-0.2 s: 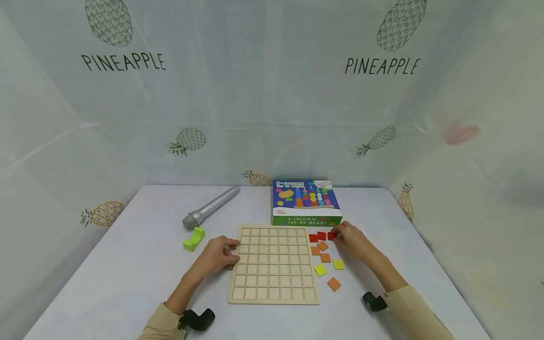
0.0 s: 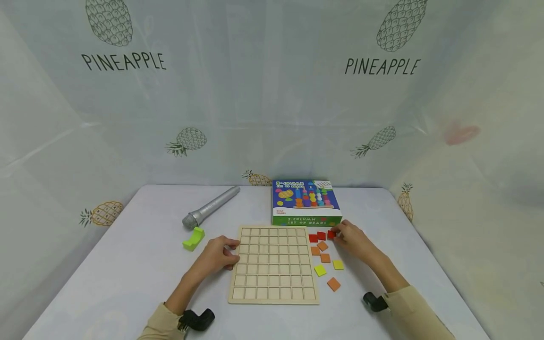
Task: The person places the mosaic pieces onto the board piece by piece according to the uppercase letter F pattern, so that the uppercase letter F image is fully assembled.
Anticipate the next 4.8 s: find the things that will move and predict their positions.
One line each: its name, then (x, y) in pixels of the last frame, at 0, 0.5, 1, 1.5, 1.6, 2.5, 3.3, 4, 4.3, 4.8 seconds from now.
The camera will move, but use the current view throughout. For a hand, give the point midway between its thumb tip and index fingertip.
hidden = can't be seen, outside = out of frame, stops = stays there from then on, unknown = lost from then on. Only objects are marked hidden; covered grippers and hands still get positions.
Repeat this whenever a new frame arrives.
red square tile: (332, 235) (320, 232) (297, 236) (285, 240) stops
right hand: (336, 239) (323, 238) (301, 240) (288, 243) (287, 243) (285, 244) (318, 238) (326, 240) stops

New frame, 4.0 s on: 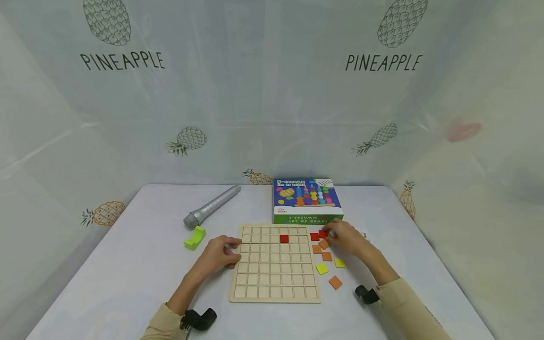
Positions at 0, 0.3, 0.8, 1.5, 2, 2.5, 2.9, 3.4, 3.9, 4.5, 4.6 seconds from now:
red square tile: (322, 234) (322, 234) (322, 234) (322, 233) (308, 236) (290, 238) (281, 237) (275, 237) stops
right hand: (327, 238) (327, 238) (327, 239) (327, 237) (313, 241) (293, 242) (284, 242) (277, 241) (277, 242) (288, 238) (291, 238)

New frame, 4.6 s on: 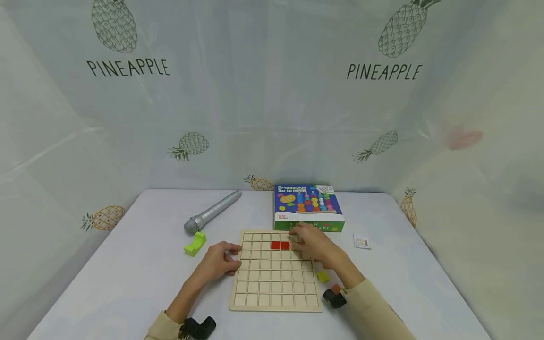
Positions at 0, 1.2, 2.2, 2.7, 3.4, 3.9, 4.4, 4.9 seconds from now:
red square tile: hidden (315, 242) (316, 241) (311, 241) (291, 243) (275, 243) (265, 244) (265, 244)
right hand: (292, 244) (316, 247) (317, 245) (312, 246) (292, 248) (276, 247) (265, 247) (265, 248)

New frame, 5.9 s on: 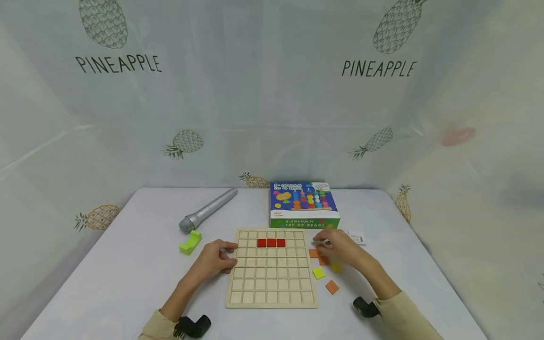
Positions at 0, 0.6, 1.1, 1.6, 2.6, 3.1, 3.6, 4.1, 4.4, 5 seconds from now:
orange square tile: hidden (322, 249) (322, 249) (322, 248) (294, 246) (268, 251) (262, 252) stops
right hand: (318, 248) (323, 252) (325, 252) (324, 252) (293, 251) (268, 255) (260, 256) (260, 256) (261, 256) (300, 253)

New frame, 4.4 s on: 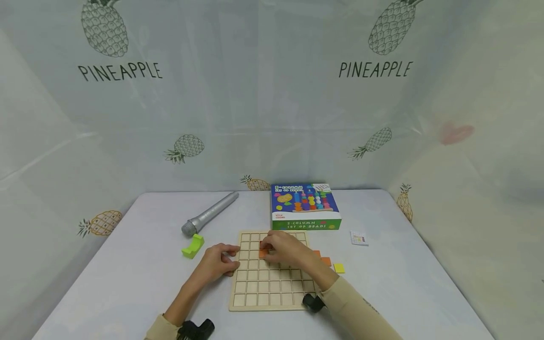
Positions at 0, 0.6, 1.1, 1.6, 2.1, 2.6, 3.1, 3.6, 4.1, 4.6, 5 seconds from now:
orange square tile: (317, 253) (316, 253) (316, 254) (316, 254) (316, 253) (311, 252) (291, 254) (273, 258) (264, 262) stops
right hand: (263, 257) (302, 253) (317, 258) (318, 260) (318, 258) (313, 256) (292, 260) (273, 263) (265, 266) (264, 267) (269, 264)

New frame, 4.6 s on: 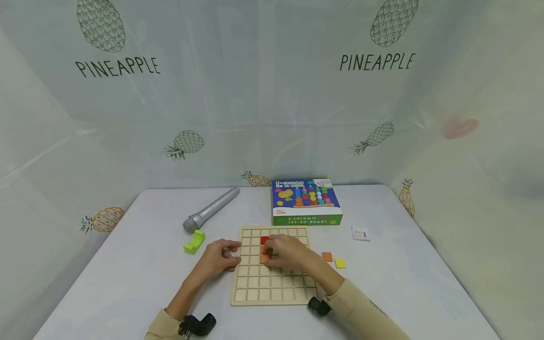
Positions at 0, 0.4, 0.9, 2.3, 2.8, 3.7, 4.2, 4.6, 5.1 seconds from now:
orange square tile: (327, 256) (327, 256) hidden (327, 256) (324, 254) (290, 257) (266, 266) stops
right hand: (265, 263) (270, 260) (307, 256) (329, 261) (326, 259) (289, 263) (266, 272) stops

